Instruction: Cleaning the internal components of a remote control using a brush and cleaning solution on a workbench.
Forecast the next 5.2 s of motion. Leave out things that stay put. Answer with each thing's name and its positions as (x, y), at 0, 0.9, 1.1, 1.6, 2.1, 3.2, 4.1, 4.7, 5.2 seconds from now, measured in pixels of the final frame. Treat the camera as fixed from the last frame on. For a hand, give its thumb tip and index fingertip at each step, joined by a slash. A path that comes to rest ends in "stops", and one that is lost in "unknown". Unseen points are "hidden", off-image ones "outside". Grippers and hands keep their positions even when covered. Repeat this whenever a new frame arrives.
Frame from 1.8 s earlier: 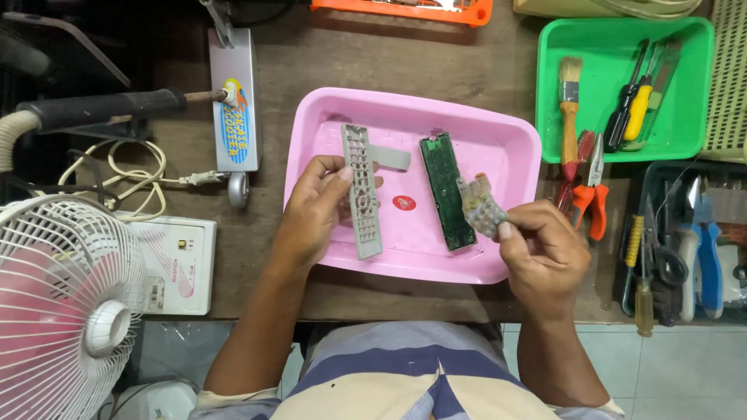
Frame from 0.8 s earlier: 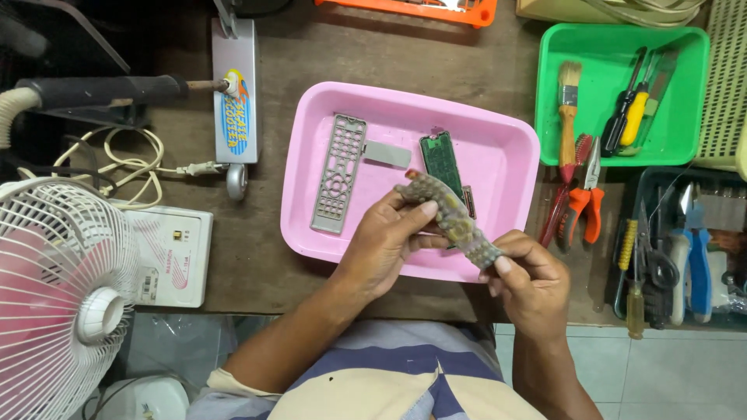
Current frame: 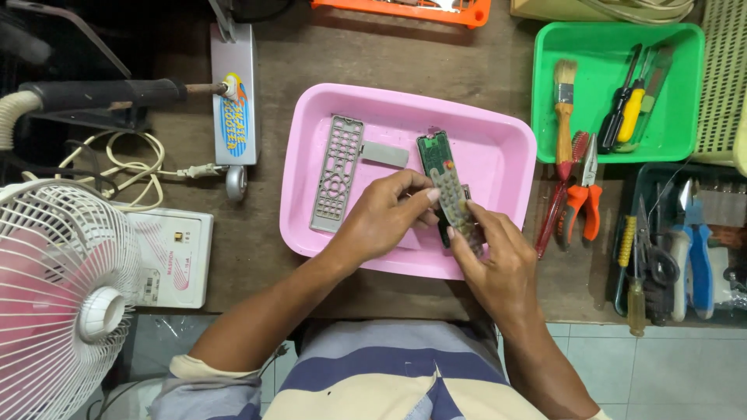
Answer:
gray rubber keypad: (454, 203) (444, 175) (442, 174) (443, 185) (445, 185) (442, 184) (443, 185) (440, 181) (432, 184)
left hand: (435, 192)/(437, 191) (424, 156)/(421, 164) (423, 157)/(418, 163) (426, 164)/(424, 133) (432, 162)/(428, 130) (429, 207)/(414, 163) (438, 211)/(423, 158) (430, 198)/(413, 157) (432, 192)/(420, 154)
right hand: (449, 228)/(467, 202) (434, 195)/(458, 171) (432, 199)/(458, 174) (453, 233)/(470, 205) (453, 237)/(475, 211) (467, 181)/(459, 168) (460, 182)/(455, 172) (439, 192)/(455, 171) (443, 195)/(446, 172)

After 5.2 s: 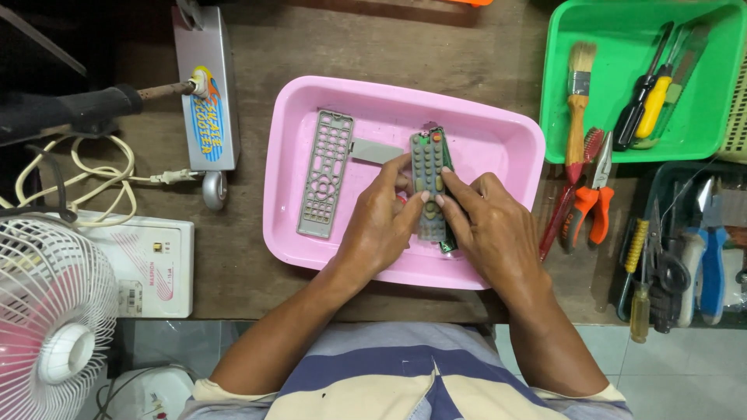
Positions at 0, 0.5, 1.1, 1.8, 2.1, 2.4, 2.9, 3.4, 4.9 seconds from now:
gray rubber keypad: (430, 184) (356, 160) (344, 169) stops
green circuit board in remote shell: (447, 169) (439, 189) (431, 197) (441, 255) (447, 267) (482, 270) (523, 273) (525, 265) (547, 271)
red toothbrush: (568, 194) (568, 194) (568, 194) (568, 194) (568, 194) (568, 194) (570, 194) (609, 194) (588, 226)
left hand: (428, 200)/(415, 156) (351, 180)/(336, 144) (437, 204)/(411, 160) (443, 211)/(451, 204) (449, 224)/(461, 222) (485, 229)/(490, 233) (520, 240)/(528, 233) (522, 231)/(533, 218) (540, 233)/(548, 231)
right hand: (440, 200)/(445, 173) (429, 194)/(462, 151) (428, 200)/(461, 155) (488, 216)/(493, 209) (594, 216)/(596, 205) (583, 221)/(589, 218) (554, 206)/(577, 207) (598, 222)/(603, 224) (590, 242)/(596, 229)

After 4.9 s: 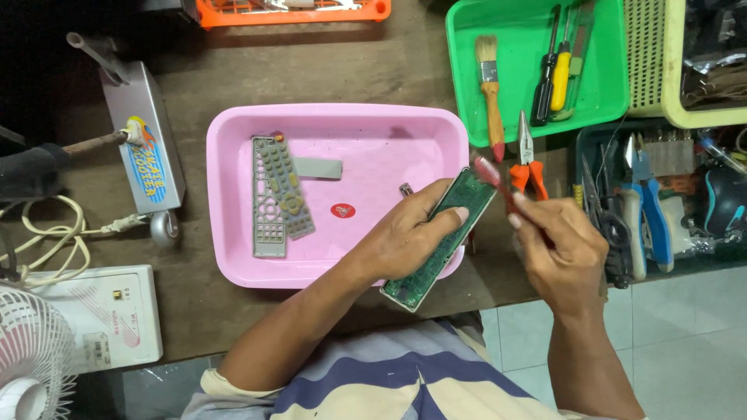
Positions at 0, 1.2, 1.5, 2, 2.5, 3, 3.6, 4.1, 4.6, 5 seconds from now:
green circuit board in remote shell: (440, 239) (430, 234) (429, 232) (427, 231) (427, 231) (424, 238) (419, 235) (418, 233) (412, 231) (411, 231)
red toothbrush: (511, 198) (504, 216) (491, 218) (485, 216) (498, 211) (483, 216) (535, 206) (489, 204) (484, 206) (469, 214)
left hand: (461, 212)/(472, 209) (450, 205)/(481, 192) (445, 205)/(469, 199) (441, 205)/(465, 203) (442, 206)/(469, 186) (441, 212)/(461, 203) (417, 178)/(454, 208) (420, 185)/(454, 168) (413, 183)/(449, 163) (410, 186)/(443, 165)
right hand: (517, 213)/(517, 200) (512, 235)/(511, 217) (505, 236)/(502, 217) (498, 236)/(495, 216) (507, 230)/(510, 212) (495, 234)/(491, 214) (533, 228)/(543, 203) (505, 228)/(495, 203) (503, 223)/(486, 208) (494, 231)/(476, 220)

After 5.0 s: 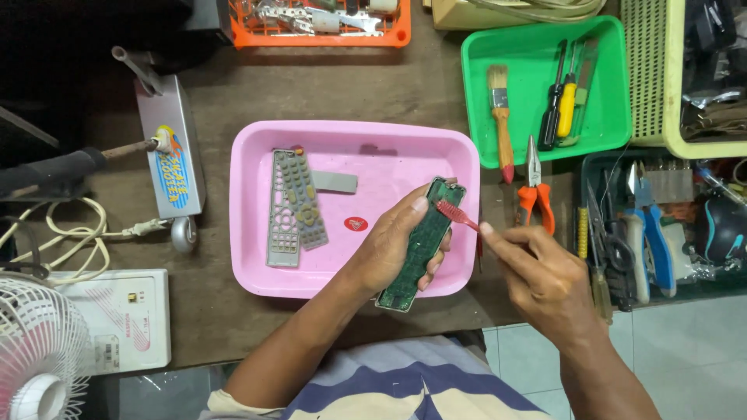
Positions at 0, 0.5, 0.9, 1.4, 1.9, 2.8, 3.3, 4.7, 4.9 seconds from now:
green circuit board in remote shell: (421, 244) (418, 246) (423, 252) (424, 265) (418, 239) (405, 223) (401, 220) (391, 216) (395, 217)
red toothbrush: (477, 229) (475, 235) (481, 234) (497, 228) (468, 231) (435, 293) (412, 312) (433, 297) (430, 304)
left hand: (422, 199)/(453, 181) (423, 200)/(455, 200) (429, 202)/(462, 220) (433, 217)/(468, 220) (413, 185)/(455, 214) (394, 170)/(429, 191) (394, 171)/(421, 187) (378, 163)/(416, 192) (382, 164)/(416, 185)
right hand: (500, 246)/(483, 235) (523, 262)/(485, 235) (512, 254)/(496, 233) (513, 245)/(506, 225) (485, 249)/(473, 231) (471, 298)/(442, 289) (456, 308)/(419, 309) (467, 300)/(438, 291) (460, 308)/(436, 299)

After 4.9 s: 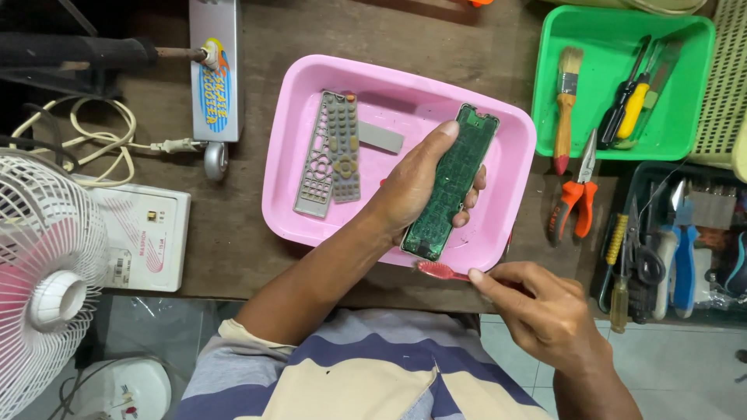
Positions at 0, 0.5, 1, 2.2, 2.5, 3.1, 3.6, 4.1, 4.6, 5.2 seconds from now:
green circuit board in remote shell: (451, 182) (448, 183) (449, 184) (455, 199) (458, 213) (448, 207) (447, 206) (446, 212) (446, 210) (450, 216)
red toothbrush: (467, 278) (464, 254) (468, 261) (558, 213) (534, 193) (548, 166) (485, 222) (527, 177) (521, 185) (513, 179)
left hand: (454, 123)/(479, 154) (450, 125)/(474, 152) (453, 126)/(472, 149) (462, 141)/(490, 158) (471, 161)/(501, 151) (456, 150)/(477, 173) (444, 138)/(491, 155) (446, 150)/(484, 159) (472, 193)/(493, 165) (476, 195)/(496, 178)
right hand: (496, 287)/(477, 273) (500, 267)/(471, 251) (500, 273)/(477, 259) (564, 233)/(573, 213) (546, 215)/(545, 188) (555, 188)/(558, 161) (514, 240)/(495, 219) (540, 202)/(531, 181) (534, 209)/(530, 190) (533, 198)/(523, 185)

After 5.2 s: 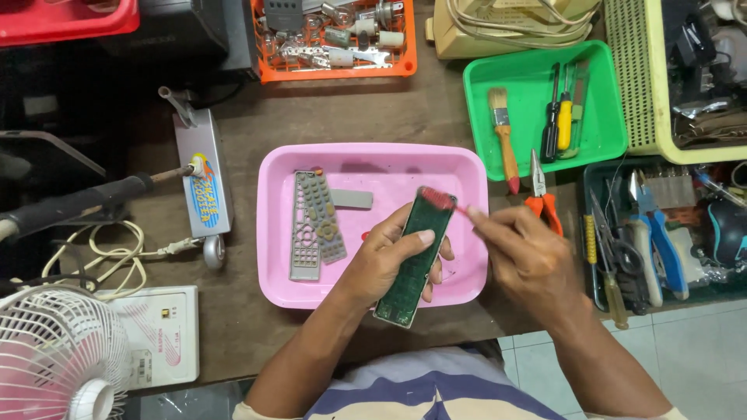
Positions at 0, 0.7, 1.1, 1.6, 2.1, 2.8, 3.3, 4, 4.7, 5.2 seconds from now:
green circuit board in remote shell: (416, 258) (403, 245) (331, 240) (307, 259) (310, 268) (323, 267) (324, 272) (335, 258) (404, 215) (416, 206)
red toothbrush: (465, 212) (520, 194) (517, 226) (524, 203) (498, 144) (488, 154) stops
orange-handled needle-nose pliers: (540, 199) (540, 199) (540, 199) (540, 199) (540, 201) (540, 203) (545, 181) (528, 141) stops
left hand: (432, 235)/(446, 216) (414, 223)/(423, 201) (333, 215)/(338, 195) (307, 233)/(311, 216) (312, 243)/(318, 226) (323, 242)/(331, 226) (324, 246)/(332, 229) (336, 231)/(342, 212) (345, 216)/(335, 185) (340, 217)/(304, 200)
right hand: (484, 225)/(470, 217) (531, 209)/(532, 179) (523, 244)/(524, 224) (532, 235)/(534, 208) (507, 156)/(516, 144) (527, 230)/(555, 204) (537, 199)/(576, 170) (484, 228)/(486, 222) (410, 223)/(411, 226) (423, 214)/(424, 217)

